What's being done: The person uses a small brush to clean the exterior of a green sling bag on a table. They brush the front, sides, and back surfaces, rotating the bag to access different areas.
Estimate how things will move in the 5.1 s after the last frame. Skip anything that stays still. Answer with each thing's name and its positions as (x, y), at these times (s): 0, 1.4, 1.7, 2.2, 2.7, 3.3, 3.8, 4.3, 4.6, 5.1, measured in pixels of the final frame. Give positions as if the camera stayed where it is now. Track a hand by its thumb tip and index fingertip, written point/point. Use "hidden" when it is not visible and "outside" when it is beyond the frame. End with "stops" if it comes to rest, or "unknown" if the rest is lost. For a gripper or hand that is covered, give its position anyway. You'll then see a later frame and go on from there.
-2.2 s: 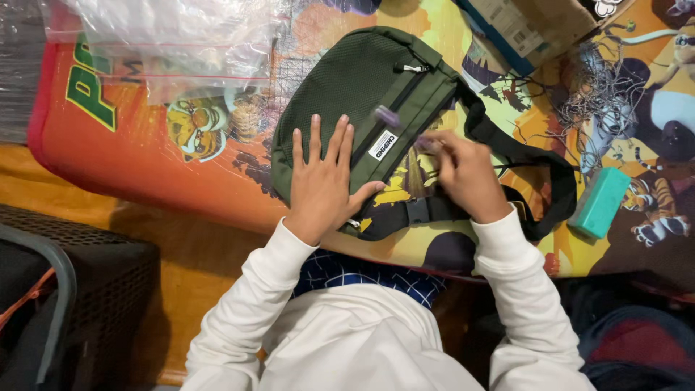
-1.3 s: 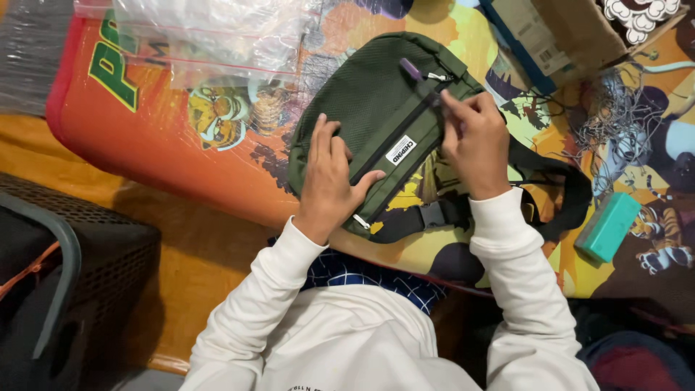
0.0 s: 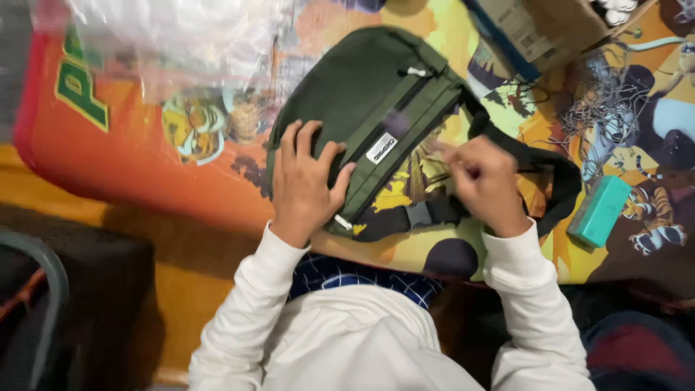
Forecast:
purple toothbrush: (432, 146) (455, 144) (410, 154) (426, 122) (444, 142) (405, 171) (431, 137) (445, 120) (402, 138) (412, 131)
left hand: (350, 165)/(340, 149) (374, 187)/(361, 136) (376, 191)/(352, 130) (378, 194)/(326, 121) (378, 193)/(326, 119) (375, 194)/(357, 134) (375, 191)/(357, 136) (375, 196)/(340, 149) (372, 196)/(330, 168) (329, 219)/(269, 159)
right hand: (445, 158)/(440, 157) (460, 160)/(456, 154) (427, 167)/(415, 150) (436, 143)/(428, 132) (454, 159)/(445, 138) (434, 191)/(398, 167) (450, 164)/(423, 135) (465, 152)/(443, 119) (427, 159)/(396, 138) (439, 165)/(407, 131)

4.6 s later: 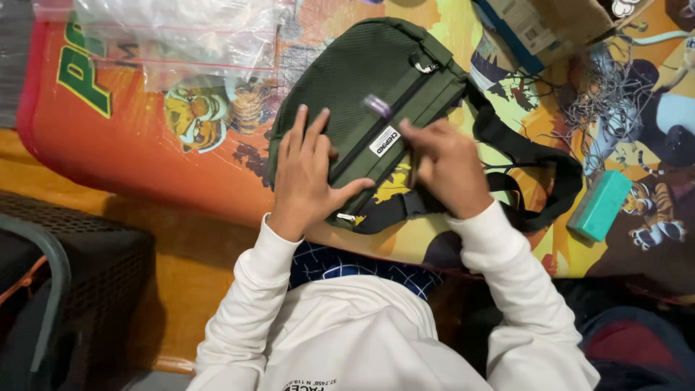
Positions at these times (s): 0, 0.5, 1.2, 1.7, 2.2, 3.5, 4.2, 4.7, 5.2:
green sling bag: (365, 114) (362, 116) (363, 113) (372, 107) (375, 102) (374, 104) (374, 104) (376, 103) (382, 107)
purple toothbrush: (404, 128) (414, 121) (391, 176) (403, 172) (425, 164) (452, 91) (424, 163) (457, 151) (451, 128)
left hand: (373, 185)/(332, 157) (330, 209)/(271, 147) (335, 196)/(313, 148) (360, 186)/(342, 162) (350, 166)/(345, 164) (363, 181)/(338, 164) (382, 190)/(370, 151) (377, 148)/(375, 149) (378, 164)/(376, 142)
right hand: (429, 150)/(399, 128) (441, 157)/(410, 121) (421, 198)/(387, 178) (425, 190)/(399, 172) (447, 178)/(426, 165) (469, 125)/(447, 91) (446, 182)/(424, 164) (466, 172)/(456, 147) (454, 154)/(453, 126)

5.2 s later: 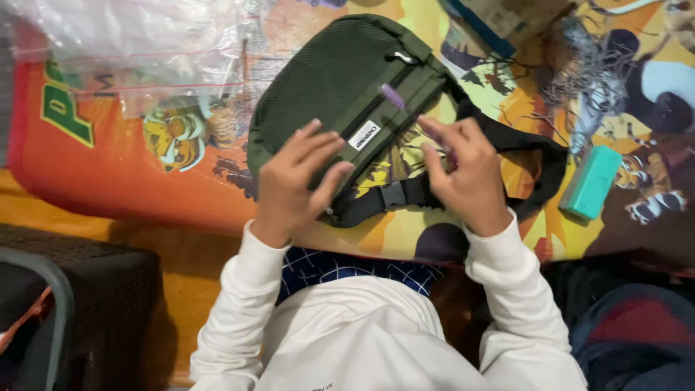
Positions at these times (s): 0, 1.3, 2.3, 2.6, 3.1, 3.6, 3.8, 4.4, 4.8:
green sling bag: (345, 109) (327, 128) (338, 109) (337, 105) (335, 106) (336, 106) (335, 106) (339, 106) (341, 108)
purple toothbrush: (419, 122) (400, 198) (385, 72) (304, 126) (324, 125) (386, 62) (367, 81) (409, 75) (400, 87)
left hand: (349, 164)/(344, 143) (274, 171)/(275, 163) (310, 181)/(273, 137) (313, 183)/(255, 132) stops
right hand: (426, 147)/(420, 119) (414, 285)/(377, 174) (409, 99)/(384, 75) (343, 140)/(305, 125) (362, 136)/(324, 125) (421, 83)/(385, 62) (397, 96)/(359, 80) (439, 104)/(407, 77) (429, 112)/(396, 91)

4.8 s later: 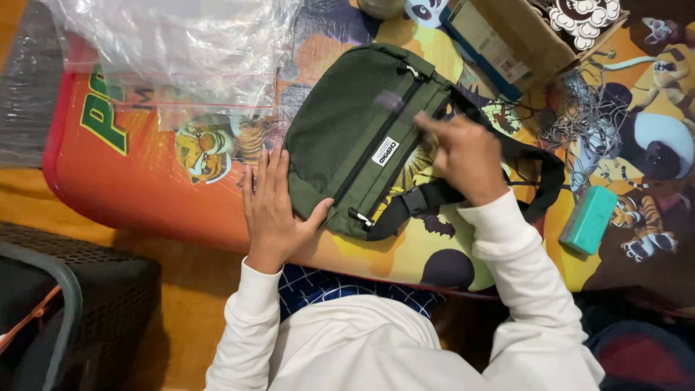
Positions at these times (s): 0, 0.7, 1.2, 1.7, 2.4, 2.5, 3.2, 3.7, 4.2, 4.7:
green sling bag: (364, 136) (362, 136) (364, 136) (366, 135) (364, 137) (364, 139) (364, 137) (372, 144) (334, 154) (362, 159)
purple toothbrush: (417, 119) (338, 141) (436, 127) (459, 127) (416, 169) (429, 150) (394, 177) (300, 205) (361, 215) (409, 229)
left hand: (332, 203)/(286, 153) (333, 203)/(286, 153) (333, 204)/(286, 153) (330, 203)/(285, 151) (329, 203)/(286, 153) (328, 203)/(285, 153) (331, 204)/(285, 155) (275, 204)/(276, 168) (255, 146)/(259, 118) (385, 256)/(384, 232)
right hand: (442, 144)/(414, 123) (374, 157)/(340, 142) (455, 152)/(436, 142) (482, 161)/(462, 135) (441, 184)/(424, 178) (450, 171)/(434, 160) (420, 188)/(395, 179) (332, 237)/(321, 194) (389, 237)/(369, 219) (442, 235)/(426, 225)

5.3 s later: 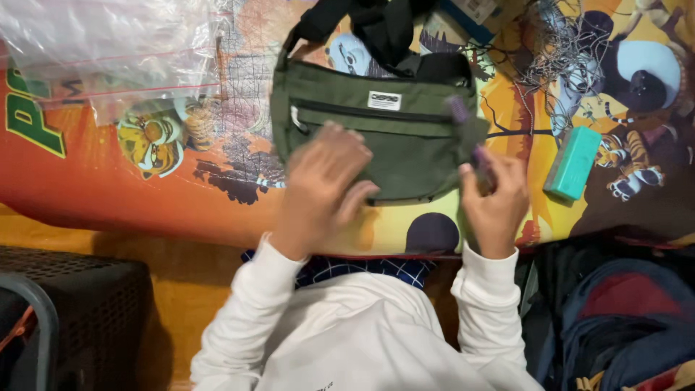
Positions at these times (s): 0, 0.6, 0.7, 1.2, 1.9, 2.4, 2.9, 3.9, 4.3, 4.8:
green sling bag: (377, 133) (400, 144) (401, 143) (387, 149) (373, 133) (375, 125) (375, 107) (381, 102) (383, 94) (377, 112)
purple toothbrush: (471, 141) (414, 125) (436, 120) (415, 101) (353, 76) (384, 44) (462, 51) (444, 116) (436, 130) (458, 94)
left hand: (375, 185)/(370, 152) (335, 174)/(300, 125) (337, 176)/(301, 131) (323, 199)/(288, 198) (336, 196)/(313, 206) (369, 224)/(324, 151) (405, 177)/(405, 178) (398, 135)/(381, 134) (390, 104)/(381, 117) (427, 126)/(396, 132)
right hand: (464, 169)/(480, 149) (435, 165)/(422, 128) (454, 161)/(444, 125) (413, 134)/(438, 97) (369, 90)/(372, 66) (384, 59)/(395, 44) (451, 45)/(449, 43) (402, 145)/(402, 136) (395, 149)/(391, 158) (416, 127)/(419, 126)

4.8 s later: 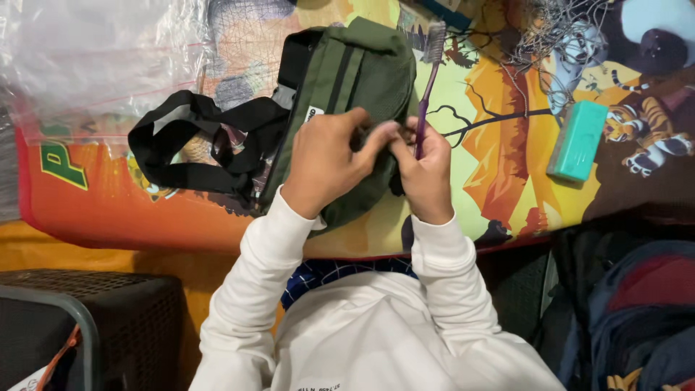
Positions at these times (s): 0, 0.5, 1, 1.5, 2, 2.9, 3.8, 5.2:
green sling bag: (345, 119) (357, 108) (367, 95) (376, 88) (363, 88) (360, 93) (360, 92) (365, 95)
purple toothbrush: (428, 90) (427, 112) (467, 84) (448, 103) (441, 105) (400, 151) (375, 181) (385, 185)
left hand: (388, 128)/(363, 137) (365, 89)/(354, 116) (368, 140)/(348, 161) (380, 141)/(326, 112) (339, 137)/(331, 141) (335, 122)/(323, 135) (330, 122)/(322, 135) (329, 127)/(328, 146)
right hand: (391, 129)/(395, 126) (397, 138)/(403, 147) (433, 105)/(411, 111) (389, 132)/(392, 136) (398, 131)/(400, 160) (416, 164)/(410, 154) (394, 192)/(386, 195) (406, 191)/(392, 184)

